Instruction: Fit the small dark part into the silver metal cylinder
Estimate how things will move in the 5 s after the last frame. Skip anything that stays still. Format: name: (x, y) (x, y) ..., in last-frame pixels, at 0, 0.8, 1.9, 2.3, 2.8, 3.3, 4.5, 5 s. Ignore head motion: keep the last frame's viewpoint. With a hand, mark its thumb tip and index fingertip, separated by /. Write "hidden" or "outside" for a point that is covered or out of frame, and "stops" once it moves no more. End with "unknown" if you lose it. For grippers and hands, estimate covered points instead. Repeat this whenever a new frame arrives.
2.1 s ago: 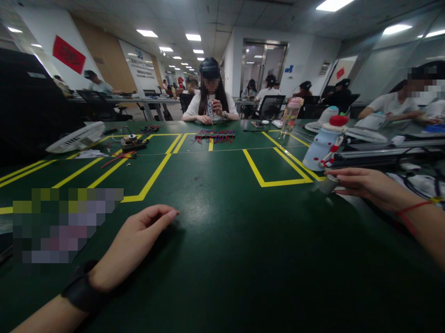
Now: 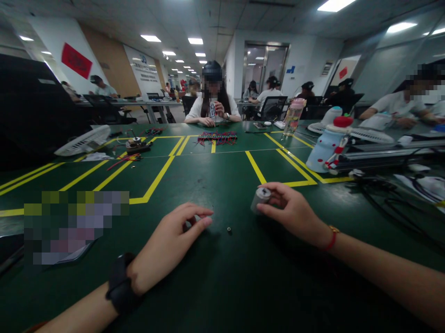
silver metal cylinder: (261, 200) (335, 184) (335, 184) (335, 184) (334, 185) (338, 185) (240, 225) (241, 225)
left hand: (209, 219)/(213, 215) (177, 216)/(178, 209) (179, 220)/(180, 211) (179, 220)/(180, 211) (178, 221)/(180, 212) (178, 222)/(180, 213) (239, 217)/(243, 214) (232, 233)/(234, 231)
right hand: (262, 208)/(261, 188) (258, 224)/(252, 204) (338, 176)/(340, 174) (340, 176)/(339, 174) (330, 190)/(340, 175) (334, 187)/(346, 175) (242, 243)/(239, 207) (243, 240)/(237, 215)

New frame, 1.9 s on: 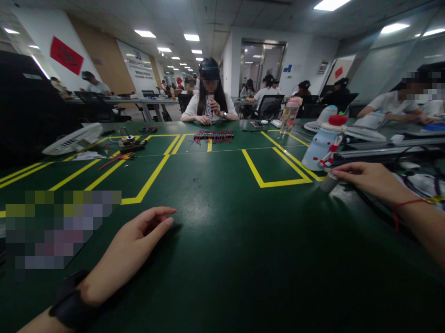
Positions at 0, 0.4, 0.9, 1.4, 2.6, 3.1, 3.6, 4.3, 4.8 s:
silver metal cylinder: (329, 182) (329, 182) (329, 183) (333, 183) (235, 224) (236, 224) (321, 180) (336, 182) (336, 182)
small dark ring-shaped part: (224, 230) (224, 230) (224, 230) (224, 230) (224, 230) (224, 230) (224, 230) (297, 187) (327, 170)
left hand: (173, 220)/(175, 210) (173, 220)/(175, 210) (172, 220)/(174, 211) (172, 221)/(174, 212) (233, 216)/(238, 213) (227, 232)/(230, 230) (172, 214)/(176, 214) (176, 217)/(179, 219) (180, 218)/(182, 222)
right hand: (333, 174)/(335, 172) (335, 174)/(334, 172) (325, 188)/(334, 173) (329, 185)/(340, 173) (237, 242)/(234, 206) (238, 239)/(232, 214) (314, 185)/(323, 172) (227, 230)/(227, 227) (336, 173)/(338, 173)

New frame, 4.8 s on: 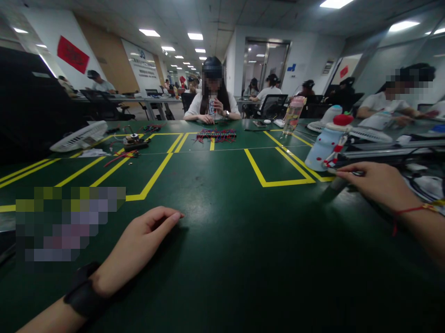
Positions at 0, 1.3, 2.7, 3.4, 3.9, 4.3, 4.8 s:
silver metal cylinder: (339, 183) (339, 183) (243, 242) (239, 220) (238, 220) (320, 179) (338, 183)
small dark ring-shaped part: (331, 170) hidden hidden hidden hidden (228, 229) (228, 229)
left hand: (184, 215)/(185, 219) (182, 218)/(183, 221) (241, 257)/(248, 226) (241, 213)/(245, 214) (230, 229)/(230, 230) (184, 212)/(189, 212) (180, 213)/(184, 216)
right hand: (340, 174)/(343, 174) (351, 173)/(351, 170) (247, 211)/(240, 221) (233, 242)/(236, 198) (237, 237)/(234, 213) (312, 183)/(320, 175) (291, 198)/(293, 181)

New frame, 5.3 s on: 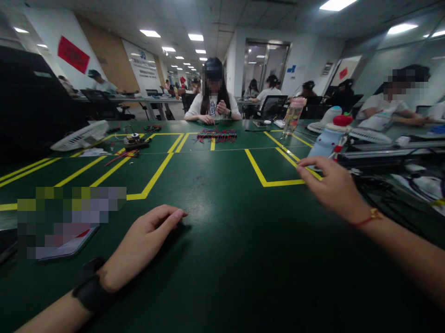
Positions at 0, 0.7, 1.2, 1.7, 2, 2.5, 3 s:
silver metal cylinder: (337, 182) (337, 182) (337, 182) (337, 182) (337, 182) (293, 183) (243, 226)
left hand: (184, 213)/(186, 218) (182, 215)/(186, 218) (182, 215)/(186, 219) (182, 215)/(187, 218) (181, 217)/(186, 220) (187, 216)/(190, 221) (237, 240)/(241, 217)
right hand: (299, 173)/(298, 171) (346, 172)/(348, 171) unknown

